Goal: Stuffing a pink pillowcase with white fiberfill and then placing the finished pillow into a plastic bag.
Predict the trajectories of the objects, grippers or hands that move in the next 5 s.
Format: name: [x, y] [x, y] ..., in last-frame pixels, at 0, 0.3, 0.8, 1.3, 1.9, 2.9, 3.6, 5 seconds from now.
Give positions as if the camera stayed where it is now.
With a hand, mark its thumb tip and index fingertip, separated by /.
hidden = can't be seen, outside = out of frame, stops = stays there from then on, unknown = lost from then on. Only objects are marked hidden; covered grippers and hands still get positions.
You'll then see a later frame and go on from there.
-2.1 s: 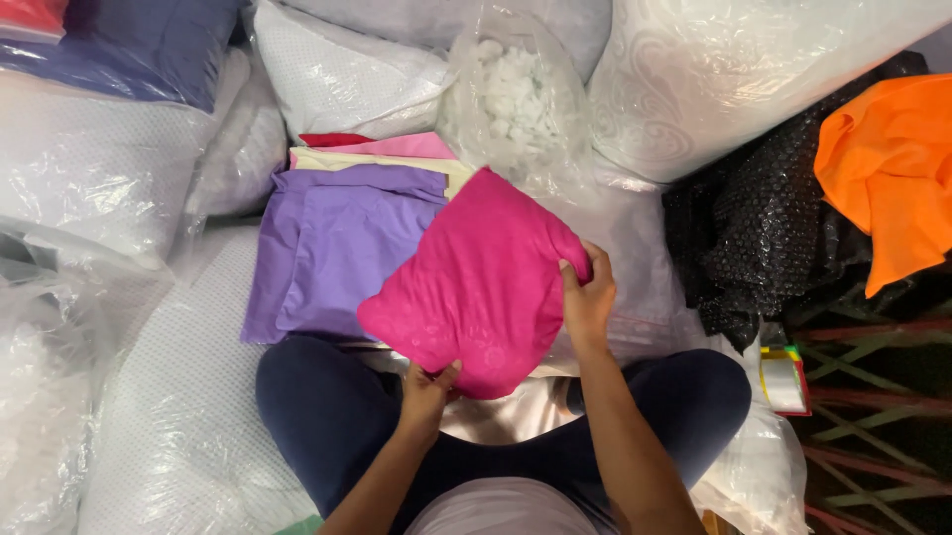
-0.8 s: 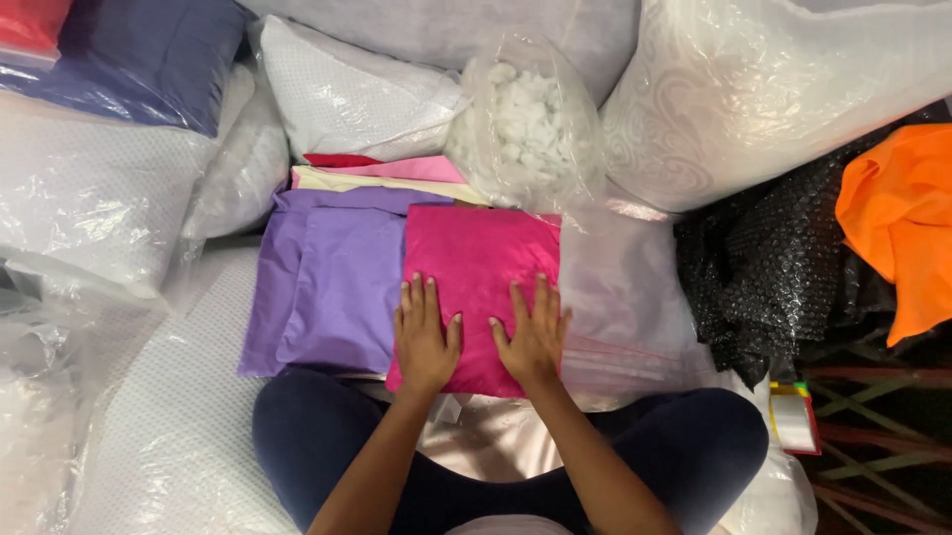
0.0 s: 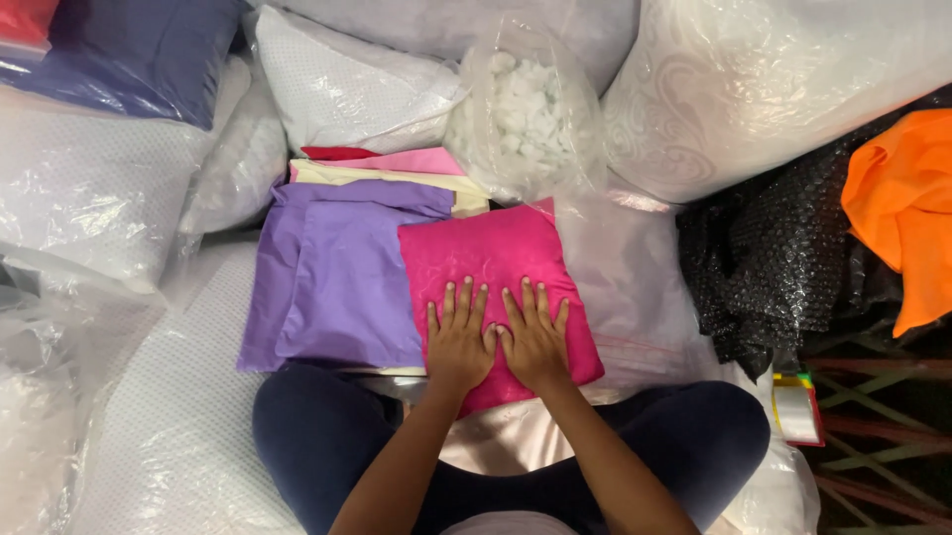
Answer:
left hand: [492, 327]/[485, 287] [489, 328]/[483, 288] [487, 326]/[475, 282] [487, 283]/[473, 250] [482, 286]/[469, 251] [485, 344]/[476, 331] [475, 355]/[453, 311] [486, 296]/[483, 259]
right hand: [501, 327]/[505, 290] [498, 328]/[499, 292] [492, 298]/[493, 265] [494, 281]/[493, 248] [494, 321]/[504, 285] [521, 338]/[519, 304] [590, 315]/[597, 294] [501, 277]/[509, 241]

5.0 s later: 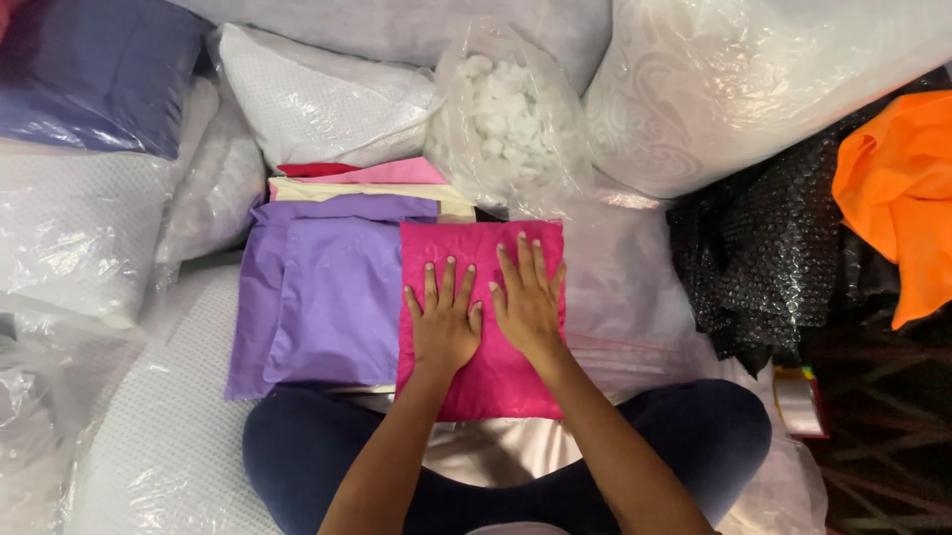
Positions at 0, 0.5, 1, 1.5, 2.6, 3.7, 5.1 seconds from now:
left hand: [479, 306]/[473, 267] [475, 305]/[468, 270] [465, 331]/[448, 291] [422, 347]/[404, 323] [470, 313]/[457, 273] [470, 305]/[460, 269] [497, 338]/[478, 296]
right hand: [493, 285]/[499, 247] [479, 326]/[488, 288] [490, 328]/[502, 286] [525, 331]/[545, 299] [486, 337]/[498, 298] [500, 352]/[503, 314] [486, 283]/[481, 251]

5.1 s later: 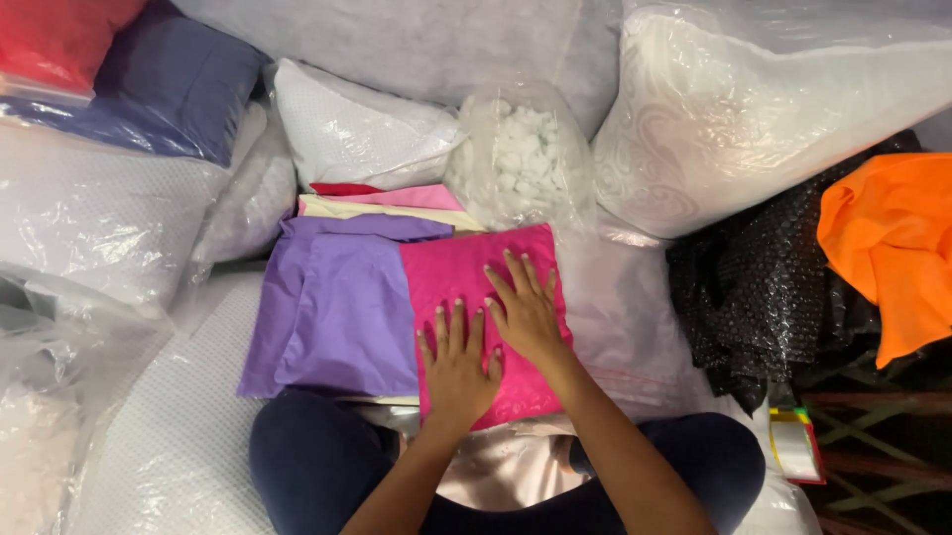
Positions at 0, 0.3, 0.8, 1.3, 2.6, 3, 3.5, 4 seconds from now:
pink pillow: [488, 324] [491, 326] [494, 331] [489, 338] [494, 350] [523, 342] [477, 324] [482, 332]
left hand: [496, 352]/[481, 311] [494, 354]/[484, 315] [483, 300]/[469, 266] [478, 308]/[468, 273] [465, 378]/[455, 365] [489, 387]/[490, 360] [482, 365]/[466, 322] [474, 342]/[460, 304]
right hand: [488, 300]/[486, 270] [484, 293]/[483, 262] [499, 332]/[505, 299] [499, 294]/[504, 266] [514, 393]/[538, 343] [550, 393]/[578, 373] [535, 346]/[561, 309] [502, 336]/[508, 300]

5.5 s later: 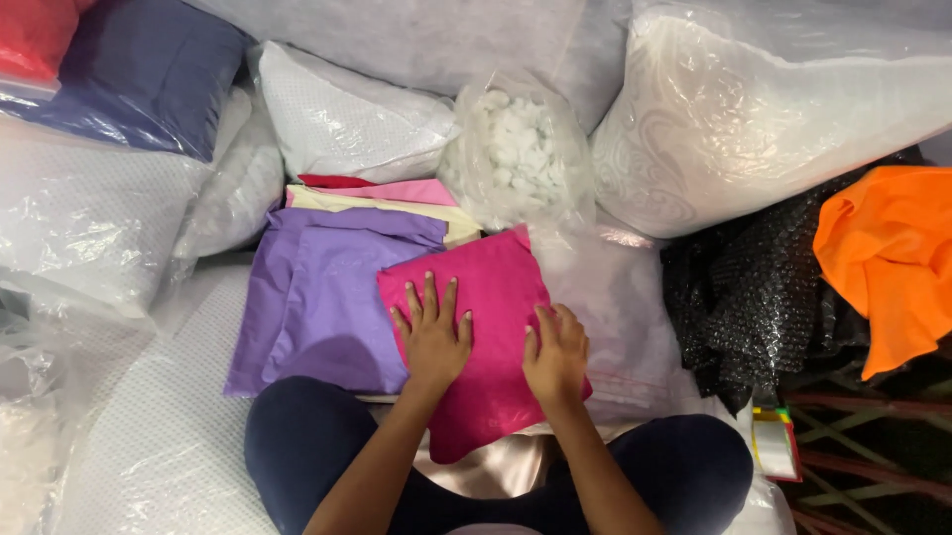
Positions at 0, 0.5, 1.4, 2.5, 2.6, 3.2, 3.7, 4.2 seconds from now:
pink pillow: [482, 339] [482, 345] [482, 342] [485, 339] [485, 342] [498, 335] [494, 305] [511, 324]
orange cloth: [890, 254] [890, 254] [890, 254] [890, 254] [890, 254] [890, 254] [890, 254] [913, 235]
left hand: [468, 315]/[454, 280] [466, 317]/[457, 285] [473, 314]/[462, 281] [471, 371]/[459, 333] [470, 369]/[457, 331] [436, 356]/[419, 332] [445, 399]/[436, 338] [478, 351]/[478, 334]
right hand: [527, 329]/[533, 307] [476, 308]/[474, 283] [493, 350]/[497, 315] [450, 308]/[446, 278] [448, 306]/[443, 277] [535, 337]/[563, 319] [535, 350]/[531, 333] [870, 300]/[887, 295]

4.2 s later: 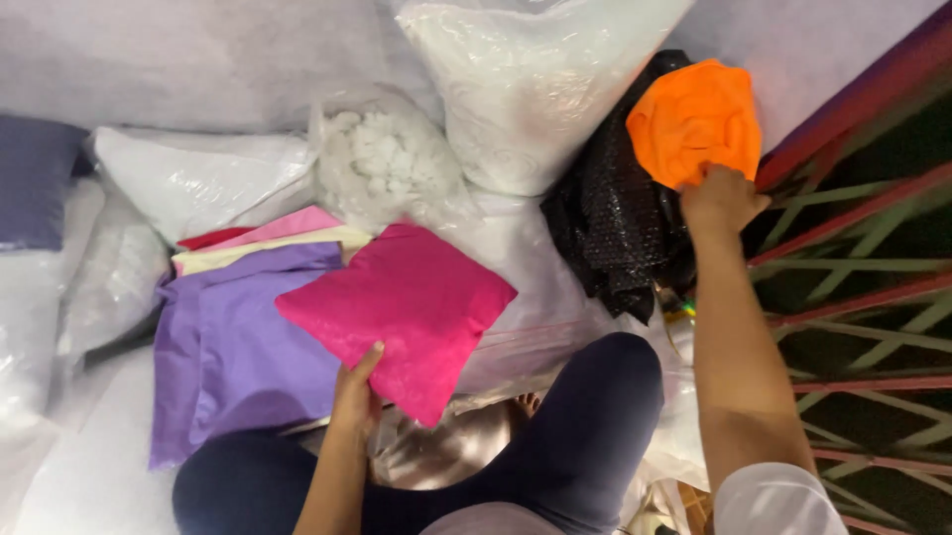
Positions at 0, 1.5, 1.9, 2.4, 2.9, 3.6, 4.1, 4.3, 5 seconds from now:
pink pillow: [402, 317] [390, 371] [337, 351] [306, 326] [323, 328] [328, 347] [322, 277] [392, 223] [249, 301]
orange cloth: [696, 125] [329, 290] [463, 239] [429, 290] [374, 298] [408, 248] [493, 244] [515, 247] [409, 315]
left hand: [375, 349]/[377, 337] [318, 409]/[329, 382] [262, 418]/[282, 359] [241, 397]/[256, 355] [270, 398]/[289, 347] [248, 406]/[270, 349] [255, 380]/[247, 334] [270, 350]/[163, 333] [138, 395]/[187, 345]
right hand: [688, 188]/[701, 180] [335, 335]/[318, 327] [476, 244]/[495, 216] [444, 307]/[450, 279] [388, 314]/[383, 291] [419, 263]/[413, 238] [457, 260]/[466, 233] [443, 288]/[501, 241] [405, 318]/[407, 293]

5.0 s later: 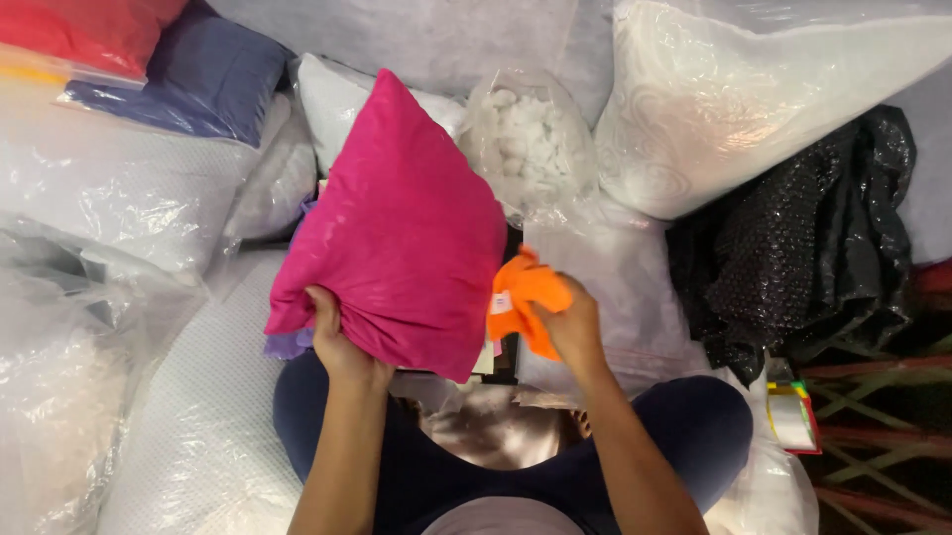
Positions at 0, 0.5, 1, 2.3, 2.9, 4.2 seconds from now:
pink pillow: [399, 241] [431, 288] [410, 250] [422, 267] [342, 222] [338, 206]
orange cloth: [527, 302] [504, 225] [632, 258] [591, 257] [513, 320] [521, 340]
left hand: [298, 288]/[340, 261] [318, 284]/[367, 260] [268, 276]/[315, 247] [372, 332]/[384, 317] [315, 283]/[322, 264] [276, 291]/[278, 256]
right hand: [522, 303]/[529, 281] [475, 275]/[494, 225] [625, 264]/[662, 250] [537, 272]/[578, 247] [521, 346]/[523, 306] [544, 350]/[533, 307]

